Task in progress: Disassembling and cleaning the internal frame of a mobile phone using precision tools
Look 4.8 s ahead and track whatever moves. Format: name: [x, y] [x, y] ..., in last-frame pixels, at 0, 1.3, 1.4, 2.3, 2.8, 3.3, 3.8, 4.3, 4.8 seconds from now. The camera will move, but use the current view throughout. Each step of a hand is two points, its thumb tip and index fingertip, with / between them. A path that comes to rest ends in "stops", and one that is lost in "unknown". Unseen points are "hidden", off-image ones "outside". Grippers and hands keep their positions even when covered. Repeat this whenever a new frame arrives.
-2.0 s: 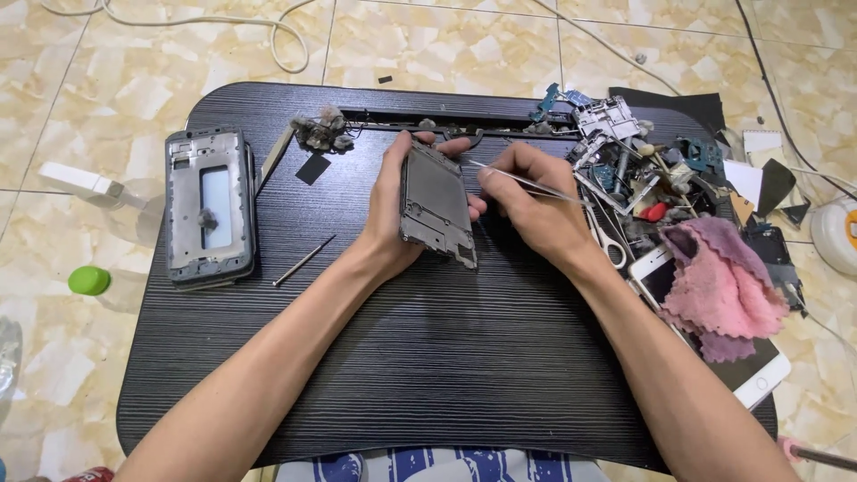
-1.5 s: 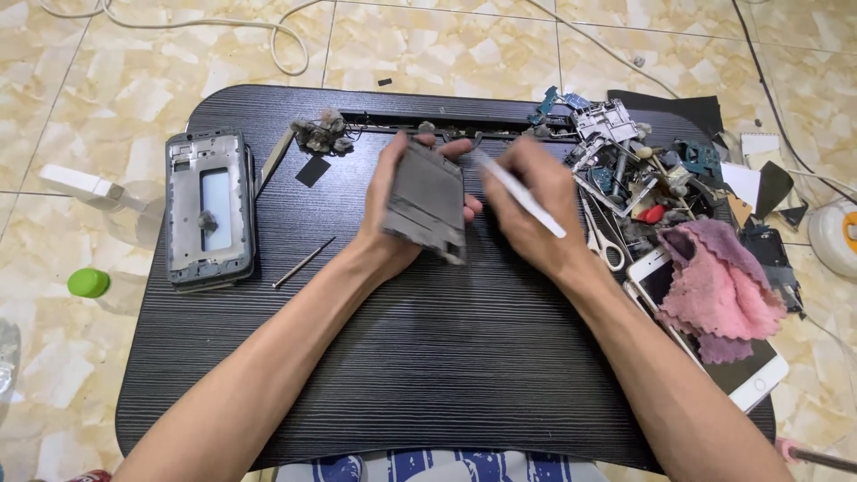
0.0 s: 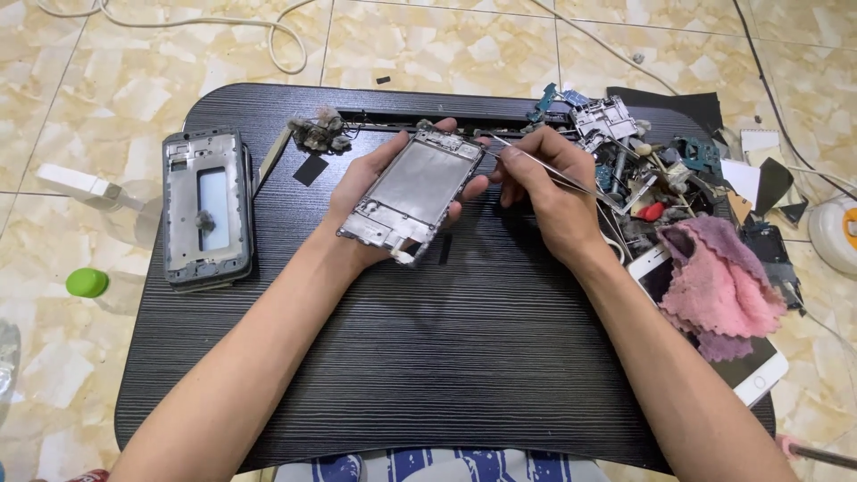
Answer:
gray phone screen assembly with metal backing: [414, 193] [437, 202] stops
metal tweezers: [552, 170] [523, 177] [523, 176] [524, 178] [524, 177] [524, 186] [522, 181] [534, 174] [521, 193]
left hand: [404, 128]/[453, 116] [398, 131]/[424, 137] stops
right hand: [505, 150]/[504, 162] [475, 173]/[480, 186] [471, 171]/[477, 188] [463, 174]/[469, 193] [466, 168]/[471, 190] [469, 172]/[465, 188] [478, 177]/[474, 191] [487, 161]/[478, 179] [469, 170]/[464, 182]

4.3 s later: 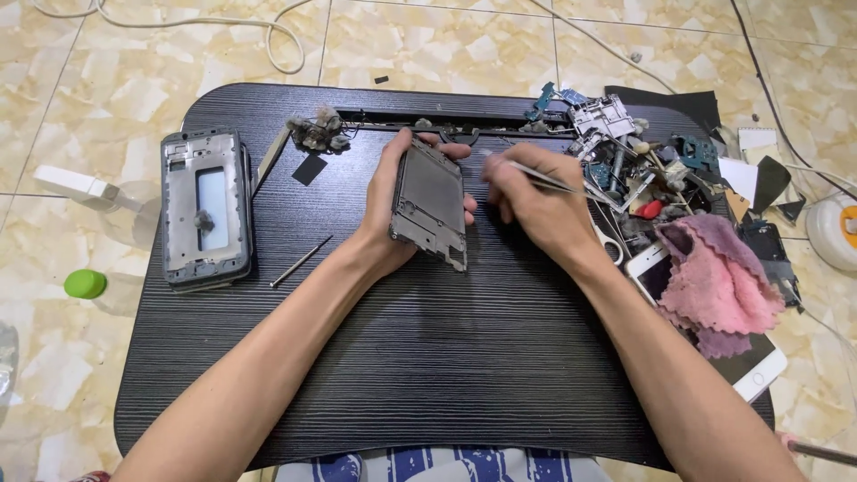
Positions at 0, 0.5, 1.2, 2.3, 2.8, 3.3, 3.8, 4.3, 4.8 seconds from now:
metal tweezers: [534, 174] [522, 192] [522, 187] [542, 163] [531, 176] [526, 178] stops
right hand: [487, 160]/[478, 179] [470, 170]/[464, 182] [469, 174]/[468, 186] [495, 153]/[489, 169] [471, 170]/[473, 188] [468, 175]/[473, 200] [477, 165]/[476, 189] stops

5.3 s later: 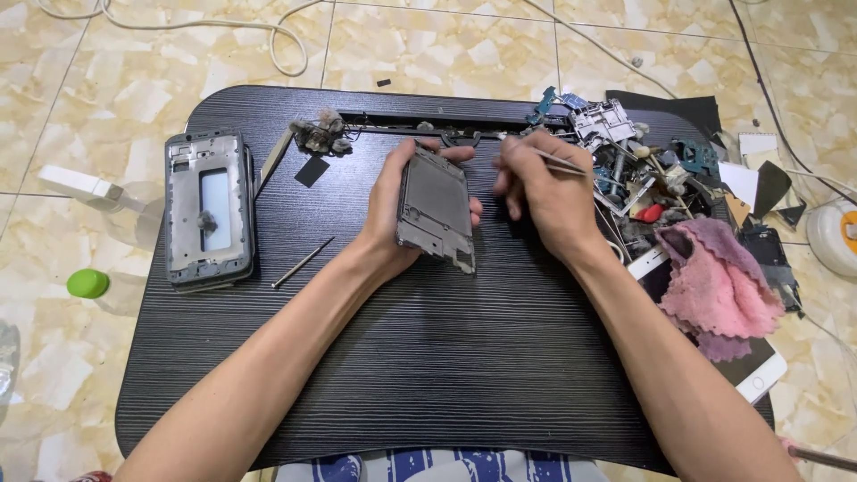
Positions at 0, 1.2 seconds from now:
metal tweezers: [549, 158] [528, 175]
right hand: [505, 141]/[500, 167] [480, 174]/[480, 194]

